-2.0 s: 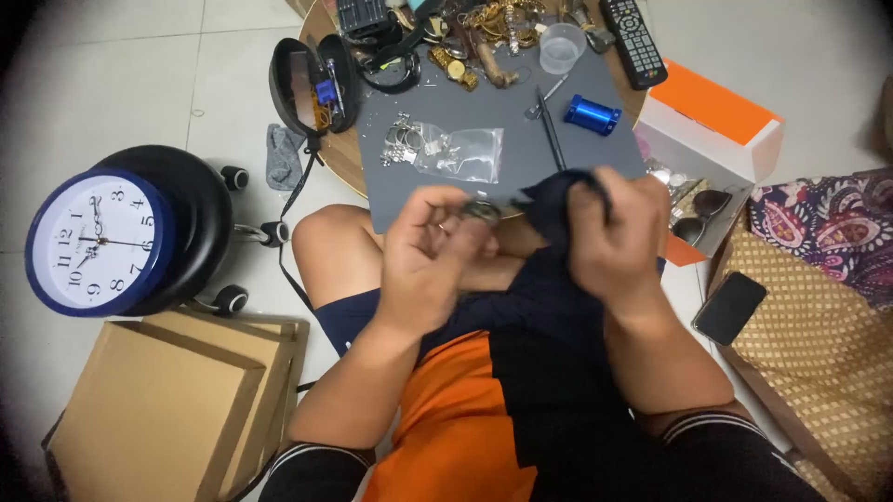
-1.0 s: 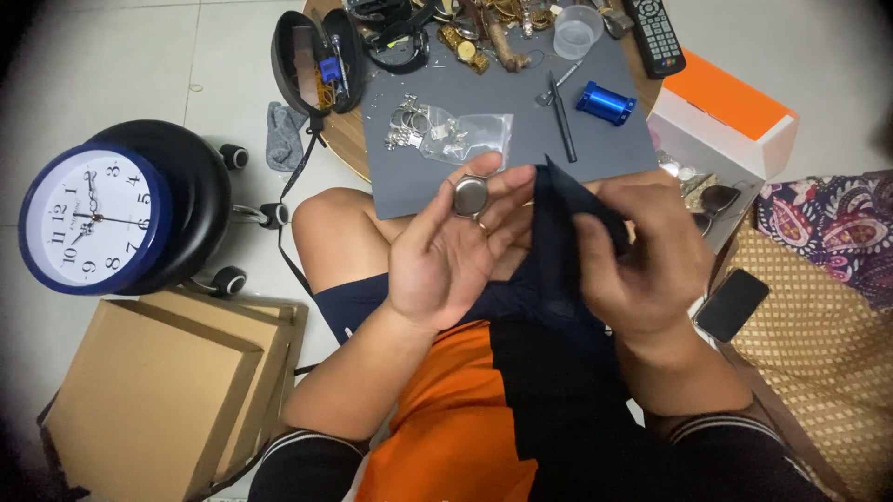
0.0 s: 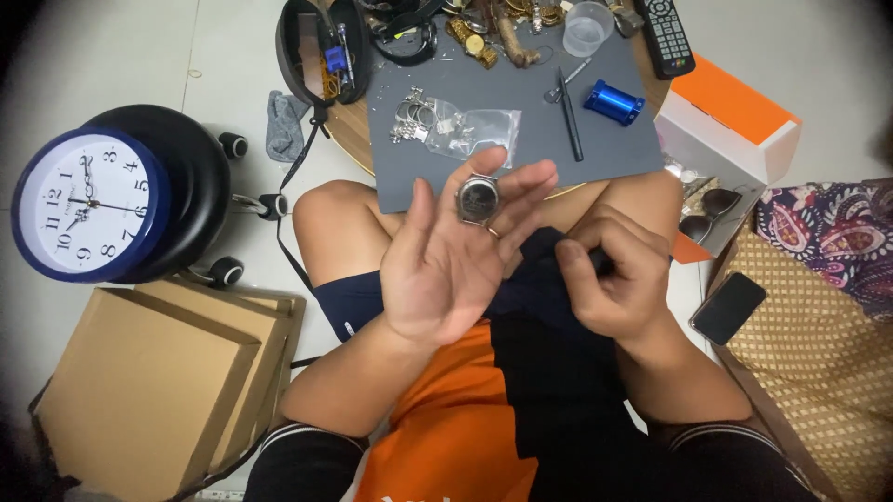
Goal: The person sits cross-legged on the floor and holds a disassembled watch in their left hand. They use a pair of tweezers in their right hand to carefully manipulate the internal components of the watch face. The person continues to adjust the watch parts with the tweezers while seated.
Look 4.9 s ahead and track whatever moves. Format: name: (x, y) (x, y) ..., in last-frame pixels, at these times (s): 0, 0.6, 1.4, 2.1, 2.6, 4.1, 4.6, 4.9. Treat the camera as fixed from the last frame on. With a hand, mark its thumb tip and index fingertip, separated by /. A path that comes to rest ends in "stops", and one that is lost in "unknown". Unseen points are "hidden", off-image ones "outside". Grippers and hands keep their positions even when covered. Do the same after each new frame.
strapless silver watch head: (477, 199) (492, 201) (506, 205) (529, 224) (532, 229) (525, 221) stops
dark navy cleaning cloth: (547, 265) (558, 261) (565, 283) (545, 282) stops
left hand: (418, 181)/(502, 152) (432, 183)/(522, 154) (511, 223)/(510, 172) (523, 243)/(539, 196) (524, 252)/(541, 197) (522, 248)/(528, 189) stops
right hand: (566, 247)/(573, 262) (579, 232)/(590, 225) (561, 235)/(613, 178) (546, 240)/(572, 160) (555, 242)/(574, 204) (552, 226)/(567, 206) (548, 222)/(550, 214) (553, 220)/(573, 178)

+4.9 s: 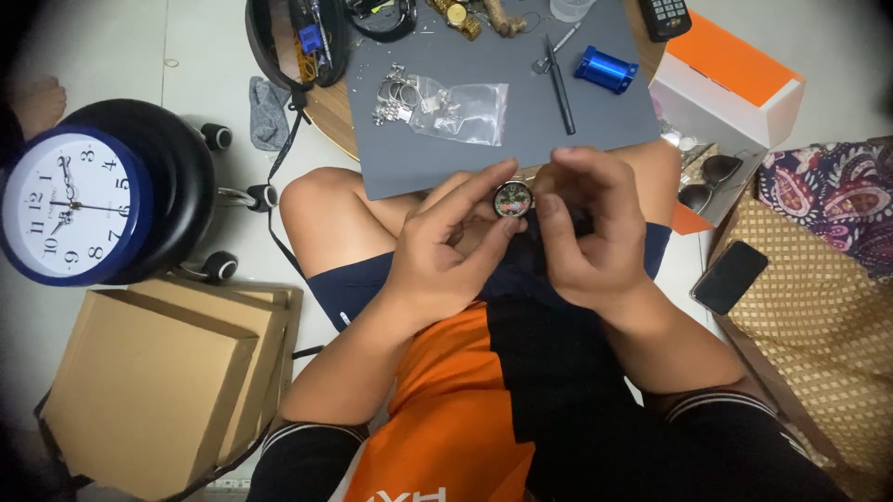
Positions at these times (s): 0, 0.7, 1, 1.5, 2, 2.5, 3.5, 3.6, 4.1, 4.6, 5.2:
right hand: (542, 200)/(560, 154) (544, 199)/(552, 177) (542, 204)/(566, 164) (554, 192)/(545, 182) (549, 194)/(554, 170) (553, 194)/(568, 160) (551, 195)/(554, 176) (550, 194)/(548, 181) (557, 194)/(548, 192) (548, 197)/(546, 188) (553, 194)/(539, 193)

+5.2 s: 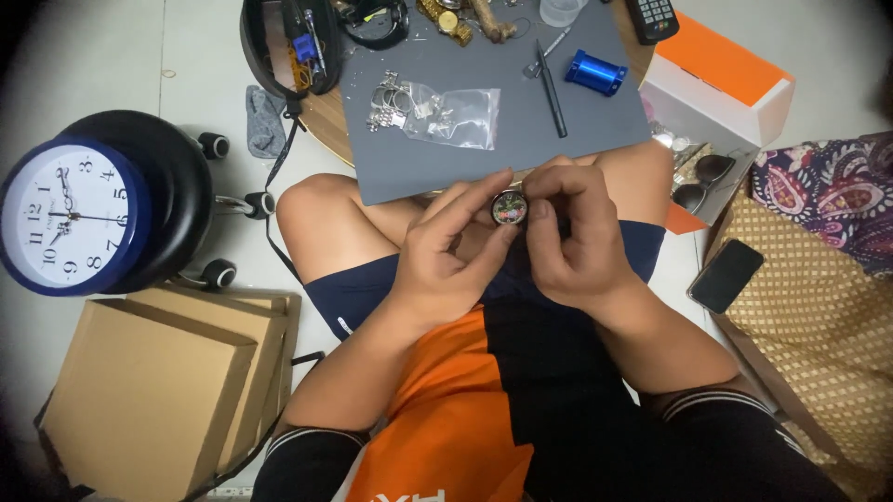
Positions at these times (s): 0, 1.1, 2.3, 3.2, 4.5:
right hand: (544, 194)/(529, 193) (545, 194)/(570, 159) (545, 193)/(538, 186) (539, 200)/(570, 165) (554, 189)/(539, 189)

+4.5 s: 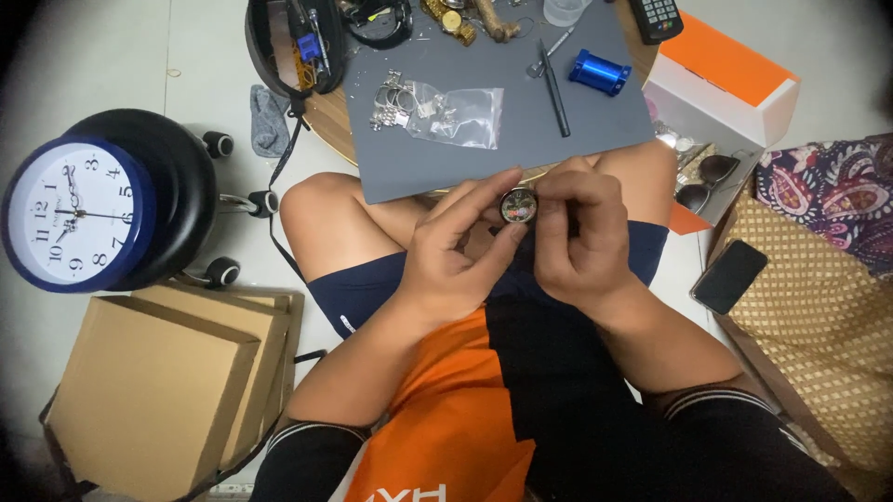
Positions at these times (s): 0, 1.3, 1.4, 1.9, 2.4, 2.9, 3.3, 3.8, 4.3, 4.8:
right hand: (557, 188)/(542, 188) (554, 194)/(547, 183) (553, 192)/(550, 177) (549, 193)/(542, 185) (555, 189)/(556, 166) (548, 194)/(536, 193) (548, 191)/(538, 195) (546, 193)/(536, 194) (555, 186)/(540, 215) (552, 184)/(526, 199)

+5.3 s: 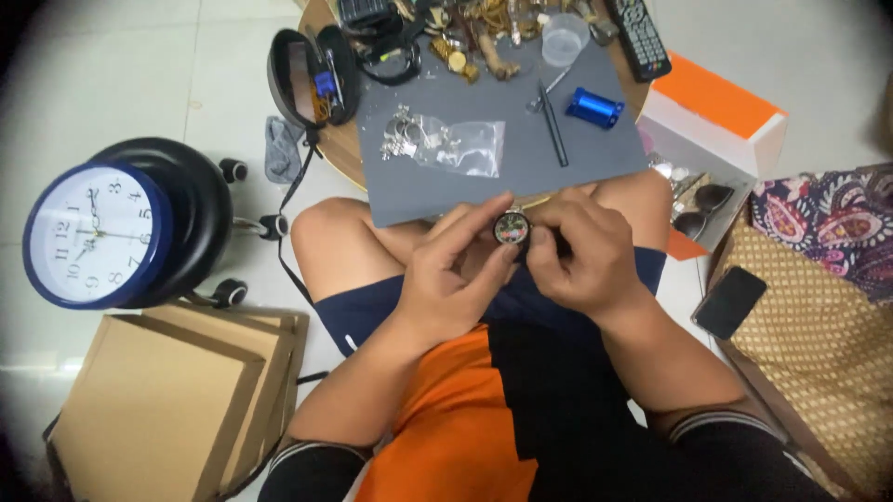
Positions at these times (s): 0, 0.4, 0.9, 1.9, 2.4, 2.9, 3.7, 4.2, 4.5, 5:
right hand: (539, 222)/(526, 224) (544, 214)/(524, 225) (544, 214)/(530, 240) (545, 217)/(529, 234) (543, 217)/(530, 227) (542, 221)/(531, 238) (530, 228)/(565, 174) (530, 231)/(543, 203) (527, 229)/(531, 206) (528, 225)/(538, 198)

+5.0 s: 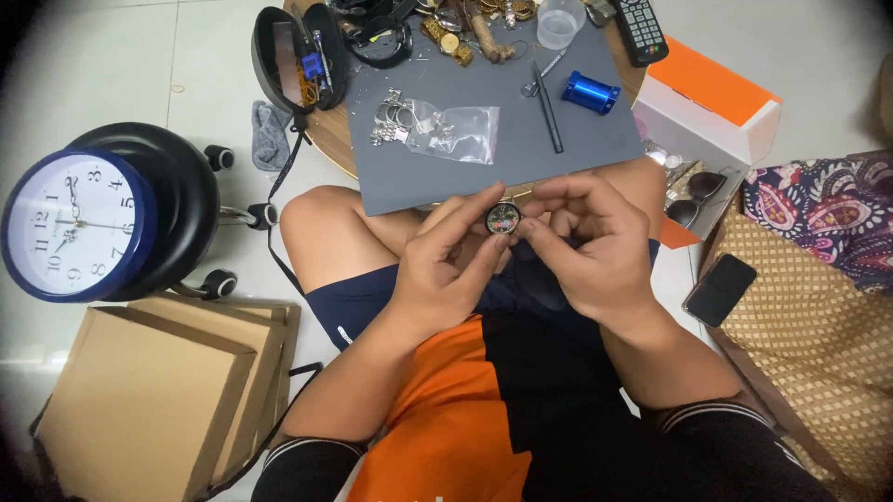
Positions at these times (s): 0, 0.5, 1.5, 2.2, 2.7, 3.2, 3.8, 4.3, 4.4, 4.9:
right hand: (526, 219)/(537, 191) (528, 221)/(532, 199) (532, 211)/(542, 210) (535, 212)/(537, 205) (540, 204)/(539, 193) (537, 207)/(530, 206) (540, 211)/(539, 185) (537, 204)/(532, 194) (538, 203)/(525, 198) (539, 203)/(527, 207)

